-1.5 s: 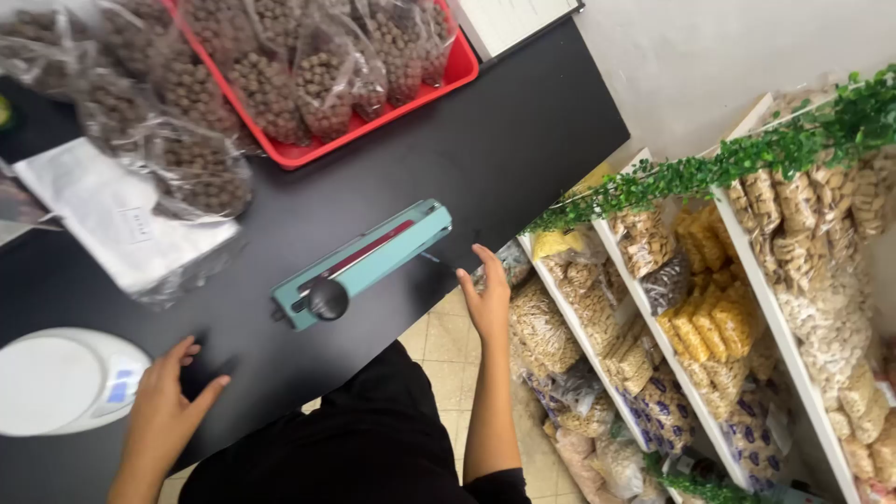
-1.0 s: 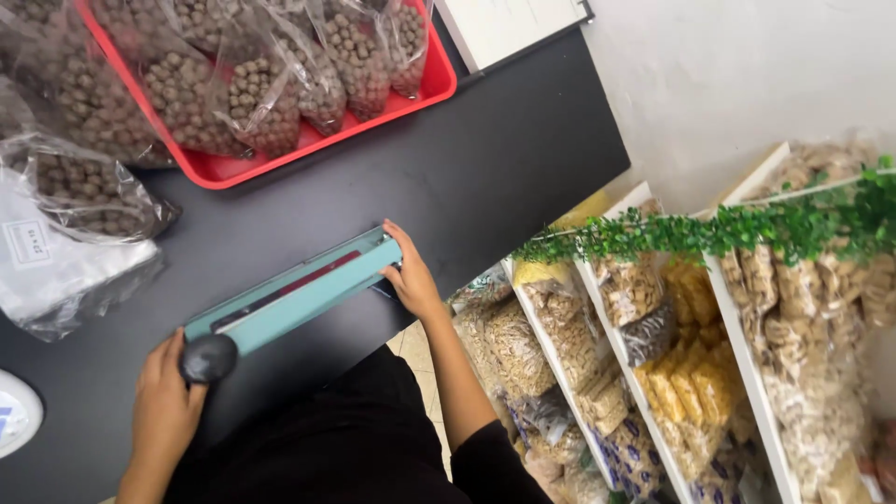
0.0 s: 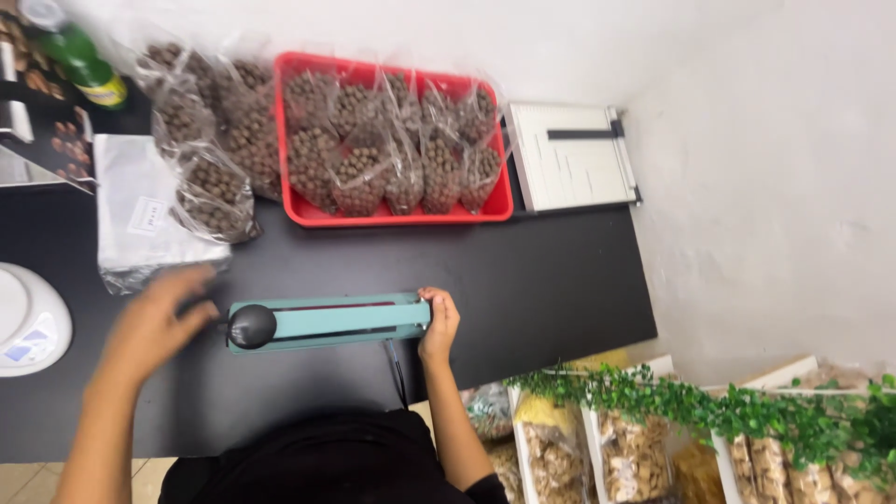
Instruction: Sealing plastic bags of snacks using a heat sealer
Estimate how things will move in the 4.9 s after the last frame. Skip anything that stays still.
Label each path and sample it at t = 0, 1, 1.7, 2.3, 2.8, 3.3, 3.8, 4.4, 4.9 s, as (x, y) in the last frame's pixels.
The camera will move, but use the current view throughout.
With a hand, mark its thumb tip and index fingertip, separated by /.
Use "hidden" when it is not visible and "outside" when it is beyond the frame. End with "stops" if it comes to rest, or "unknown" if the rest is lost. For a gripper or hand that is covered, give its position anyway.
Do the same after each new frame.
clear bag of brown snack balls: (214, 196) (107, 321) (197, 426) (216, 411) (224, 415) (227, 412) (250, 402) (244, 391) (241, 395)
left hand: (212, 312)/(211, 272) (31, 331)/(63, 322) (51, 500)/(64, 490) (171, 422)/(178, 414) (157, 446)/(167, 422) (160, 436)/(158, 444) (258, 445)/(225, 369) (256, 426)/(227, 365) (219, 412)/(206, 383)
right hand: (439, 294)/(424, 298) (346, 391)/(331, 381) (233, 437)/(196, 383) (250, 428)/(207, 431) (266, 415)/(285, 415) (287, 404)/(286, 404) (264, 455)/(244, 367) (255, 416)/(241, 364) (269, 396)/(271, 385)

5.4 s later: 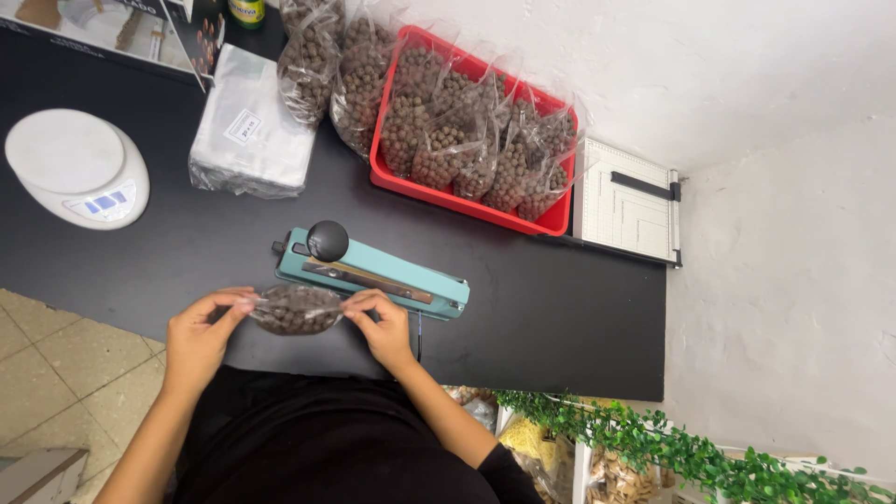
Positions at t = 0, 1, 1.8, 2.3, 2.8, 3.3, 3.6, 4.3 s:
clear bag of brown snack balls: (297, 309) (296, 310) (297, 306) (291, 305) (185, 302) (127, 356) (105, 371) (65, 384)
left hand: (251, 301)/(251, 301) (258, 319)/(259, 287) (266, 284)/(279, 287) (257, 270)/(271, 278) (118, 268)/(136, 270) (58, 330)/(62, 345) (12, 352)/(25, 369) outside
right hand: (343, 309)/(347, 311) (355, 316)/(360, 294) (390, 383)/(383, 384) (372, 387)/(376, 362) (363, 380)/(361, 378) (349, 443)/(348, 444) (300, 414)/(296, 412) (253, 386)/(251, 395)

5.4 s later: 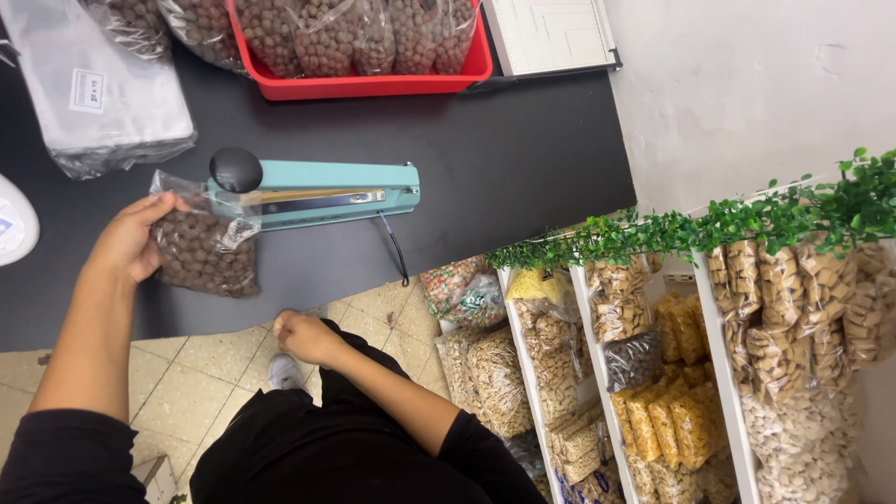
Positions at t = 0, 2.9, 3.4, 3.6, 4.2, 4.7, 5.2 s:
teal heat sealer: (316, 193) (291, 210) (370, 185) (385, 180) stops
clear bag of brown snack balls: (206, 242) (221, 296) (315, 258) (336, 242) (347, 234) (358, 221) (359, 229)
left hand: (175, 195)/(180, 205) (174, 257)/(197, 268) (279, 230)/(294, 234) (299, 224)/(313, 225) (298, 222)/(309, 223) (311, 214)/(313, 211) (338, 240)/(326, 213)
right hand: (283, 336)/(276, 340) (379, 199)/(376, 165) (436, 171)/(433, 146) (452, 171)/(461, 143) (391, 211)/(389, 211) (408, 205)/(406, 207) (397, 229)/(383, 198)

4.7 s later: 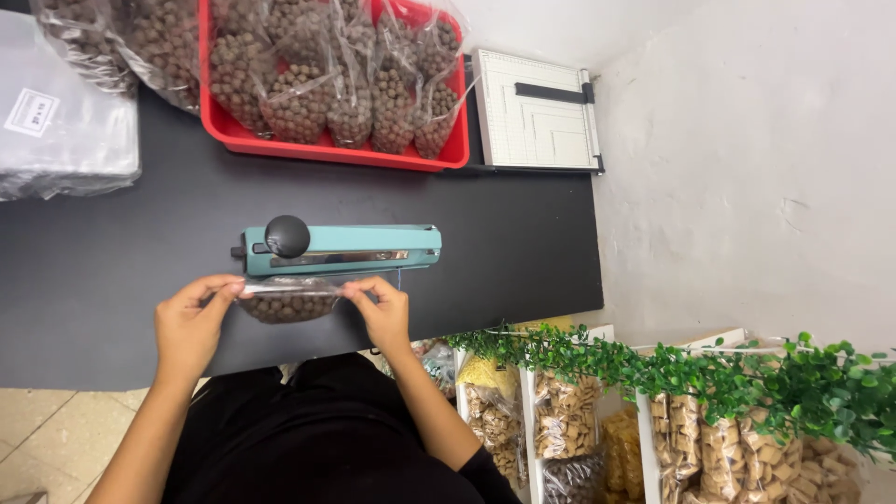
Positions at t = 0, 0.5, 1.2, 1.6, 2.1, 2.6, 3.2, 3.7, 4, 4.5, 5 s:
clear bag of brown snack balls: (288, 301) (289, 308) (300, 307) (317, 325) (308, 321) (320, 301) (353, 288) stops
left hand: (237, 287)/(241, 284) (264, 316)/(259, 285) (260, 297)/(264, 298) (306, 309)/(297, 274) (326, 285)/(325, 291) (310, 249)/(322, 250) (358, 243)/(365, 241) (381, 228)/(360, 237) (378, 230)/(369, 237) (340, 234)/(352, 225) (340, 263)/(361, 223)
right hand: (347, 291)/(346, 292) (327, 317)/(322, 279) (342, 287)/(340, 304) (340, 290)/(321, 301) (319, 342)/(315, 284) (336, 310)/(323, 276) (369, 290)/(360, 272) (362, 290)/(356, 272) (359, 312)/(365, 277) stops

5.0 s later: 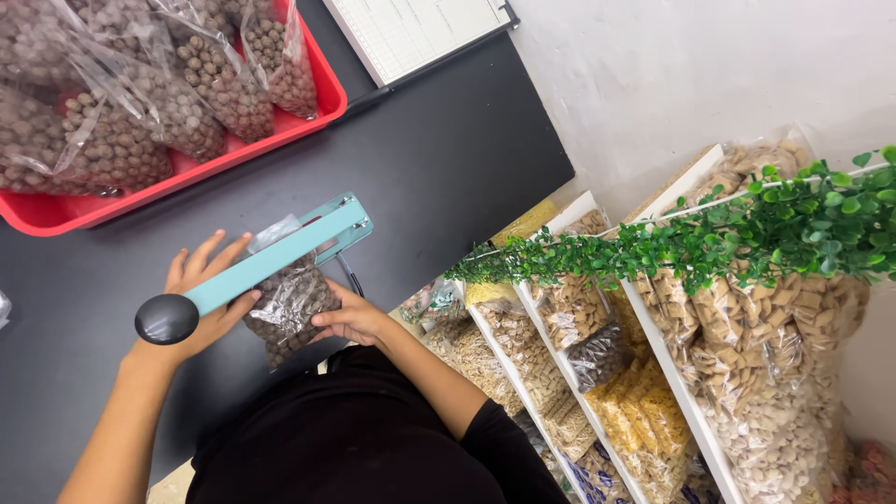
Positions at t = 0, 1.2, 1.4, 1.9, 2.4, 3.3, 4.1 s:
left hand: (254, 295)/(251, 243) (286, 291)/(301, 252) (299, 287)/(311, 242) (274, 270)/(284, 217) (196, 274)/(193, 260) (200, 276)/(184, 257) (201, 265)/(206, 270)

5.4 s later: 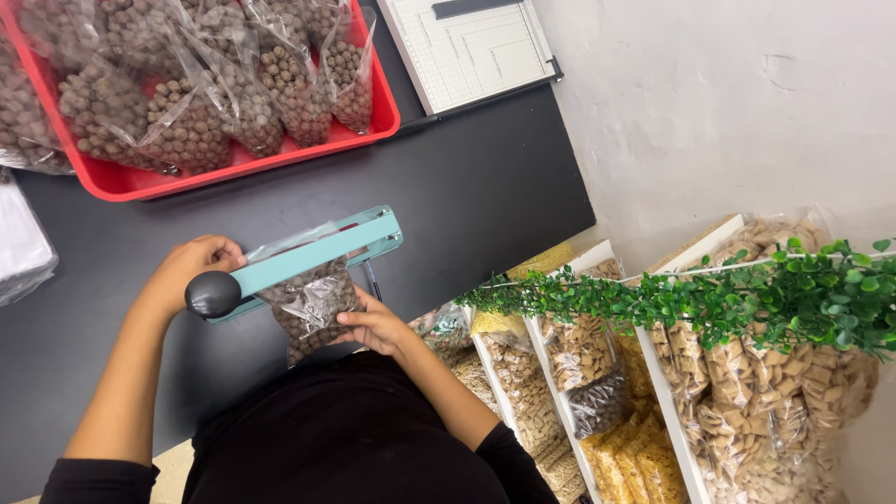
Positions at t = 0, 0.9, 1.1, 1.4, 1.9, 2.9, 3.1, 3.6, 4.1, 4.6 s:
left hand: (241, 261)/(239, 267) (338, 236)/(334, 228) (337, 238)/(330, 231) (316, 232)/(308, 220) (246, 257)/(253, 241) (226, 282)/(239, 268) (223, 282)/(239, 271) stops

